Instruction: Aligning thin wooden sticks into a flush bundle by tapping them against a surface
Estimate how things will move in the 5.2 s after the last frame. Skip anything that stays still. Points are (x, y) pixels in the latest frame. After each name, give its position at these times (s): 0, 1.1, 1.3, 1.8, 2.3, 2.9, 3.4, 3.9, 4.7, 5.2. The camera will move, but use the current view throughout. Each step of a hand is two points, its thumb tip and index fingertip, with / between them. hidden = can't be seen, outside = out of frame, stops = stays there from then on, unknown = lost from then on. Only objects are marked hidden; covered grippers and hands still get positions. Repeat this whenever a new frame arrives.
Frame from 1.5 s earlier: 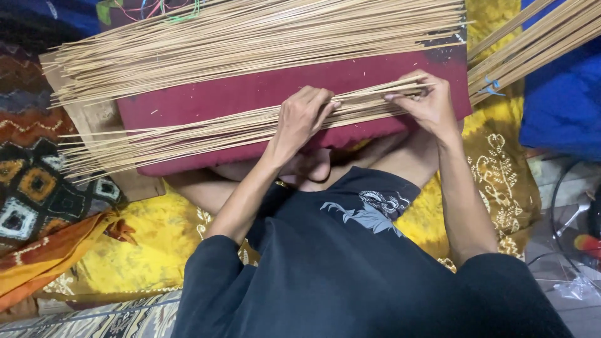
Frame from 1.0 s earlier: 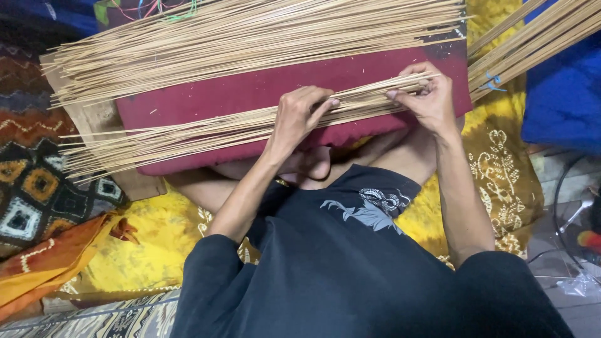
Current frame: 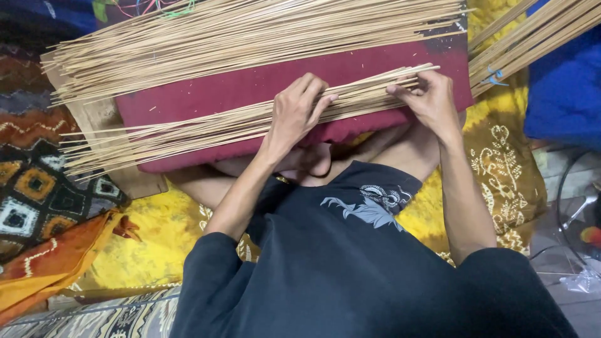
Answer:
left hand: (333, 94)/(326, 90) (337, 97)/(325, 91) (336, 98)/(324, 93) (333, 99)/(322, 95) (345, 115)/(327, 110) (355, 92)/(334, 95) (366, 89)/(346, 88) (357, 88)/(347, 81) (366, 84)/(350, 82) (361, 84)/(346, 79)
right hand: (393, 90)/(399, 83) (405, 90)/(410, 79) (404, 89)/(415, 66) (418, 81)/(424, 70) (451, 71)/(418, 61) (409, 75)/(408, 64) (404, 86)/(404, 75) (410, 79)/(406, 75) (401, 90)/(402, 81) (407, 83)/(407, 79)

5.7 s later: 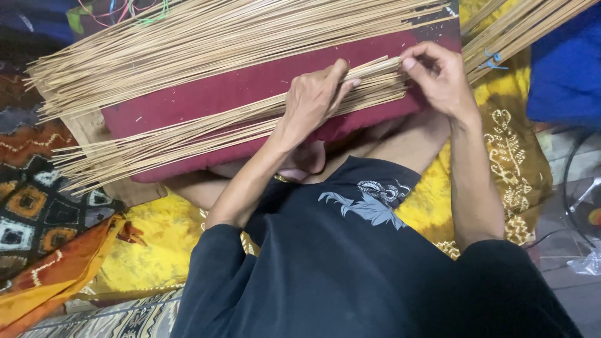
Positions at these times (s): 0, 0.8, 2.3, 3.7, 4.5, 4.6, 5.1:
left hand: (356, 79)/(337, 74) (350, 77)/(331, 74) (352, 75)/(339, 67) (344, 70)/(332, 66) (344, 74)/(332, 69) stops
right hand: (403, 66)/(400, 59) (397, 72)/(395, 56) (397, 63)/(400, 60) (399, 82)/(396, 76) (401, 77)/(404, 73) (402, 74)/(405, 69) (396, 81)/(392, 46)

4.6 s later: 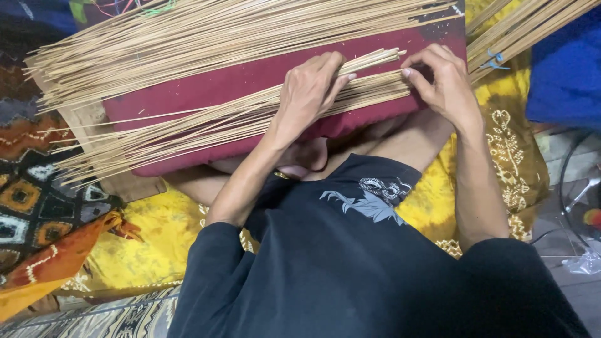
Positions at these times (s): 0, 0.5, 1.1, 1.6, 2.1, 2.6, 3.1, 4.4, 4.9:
right hand: (405, 72)/(408, 68) (399, 79)/(396, 44) (404, 76)/(408, 75) (405, 64)/(414, 50) (394, 98)/(396, 89) (417, 69)/(408, 53) (412, 75)/(414, 70) (415, 64)/(414, 64) (411, 74)/(412, 68)

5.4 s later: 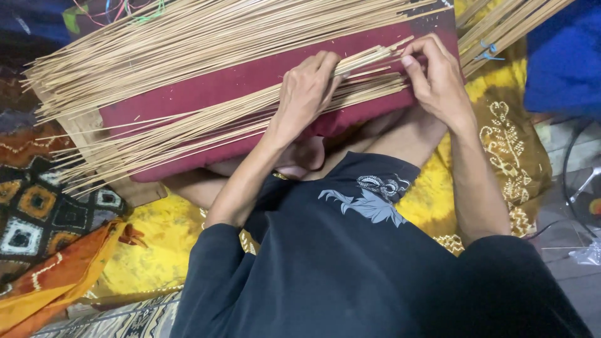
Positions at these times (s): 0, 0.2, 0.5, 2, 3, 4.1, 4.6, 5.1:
left hand: (336, 72)/(331, 64) (336, 73)/(330, 64) (332, 77)/(329, 57) (350, 76)/(340, 60) (352, 81)/(351, 64) (348, 84)/(345, 76) (345, 83)/(344, 69) (344, 83)/(344, 64)
right hand: (408, 59)/(407, 59) (406, 56)/(402, 48) (389, 66)/(391, 62) (406, 82)/(409, 77) (409, 87)/(411, 84) (414, 69)/(417, 64) (409, 71)/(401, 58) (401, 75)/(405, 71)

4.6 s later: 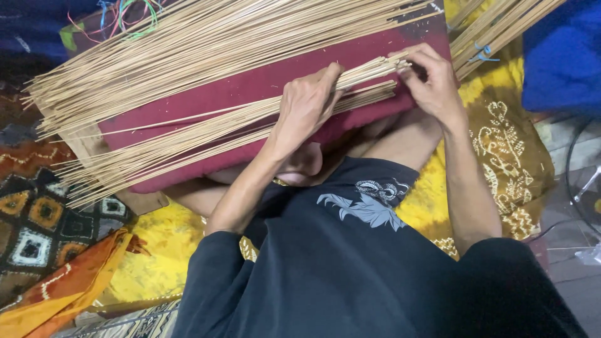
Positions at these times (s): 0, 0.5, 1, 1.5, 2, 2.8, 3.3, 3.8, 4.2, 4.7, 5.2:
left hand: (336, 87)/(333, 74) (334, 87)/(333, 68) (329, 89)/(330, 66) (327, 90)/(322, 80) (321, 89)/(318, 71) (331, 90)/(322, 72) (325, 89)/(317, 72) (325, 85)/(319, 72) (328, 86)/(318, 72) (325, 91)/(317, 75) (324, 92)/(318, 77)
right hand: (402, 71)/(393, 58) (393, 76)/(397, 71) (396, 83)/(392, 80) (398, 77)/(403, 64) (395, 80)/(398, 78) (396, 80)/(399, 79) (400, 74)/(400, 59) (403, 72)/(400, 69) (401, 74)/(400, 62) (387, 77)/(393, 72) (392, 73)/(398, 56)

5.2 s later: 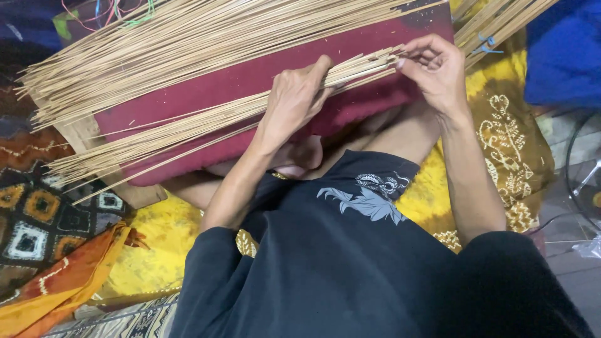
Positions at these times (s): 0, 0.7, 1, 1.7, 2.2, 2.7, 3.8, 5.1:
small bundle of thin wooden sticks: (233, 112) (231, 110) (230, 106) (231, 107) (230, 109) (233, 107) (232, 126) (217, 130)
left hand: (327, 86)/(322, 70) (321, 84)/(319, 64) (319, 83)/(316, 64) (321, 82)/(321, 61) (321, 86)/(319, 69) (318, 86)/(320, 58) (337, 108)/(332, 109) (314, 119)/(309, 111)
right hand: (398, 68)/(404, 50) (391, 63)/(400, 65) (389, 76)/(389, 71) (391, 78)/(387, 69) (397, 71)/(400, 64) (388, 76)/(388, 74) (456, 76)/(439, 22) (374, 103)/(377, 101)

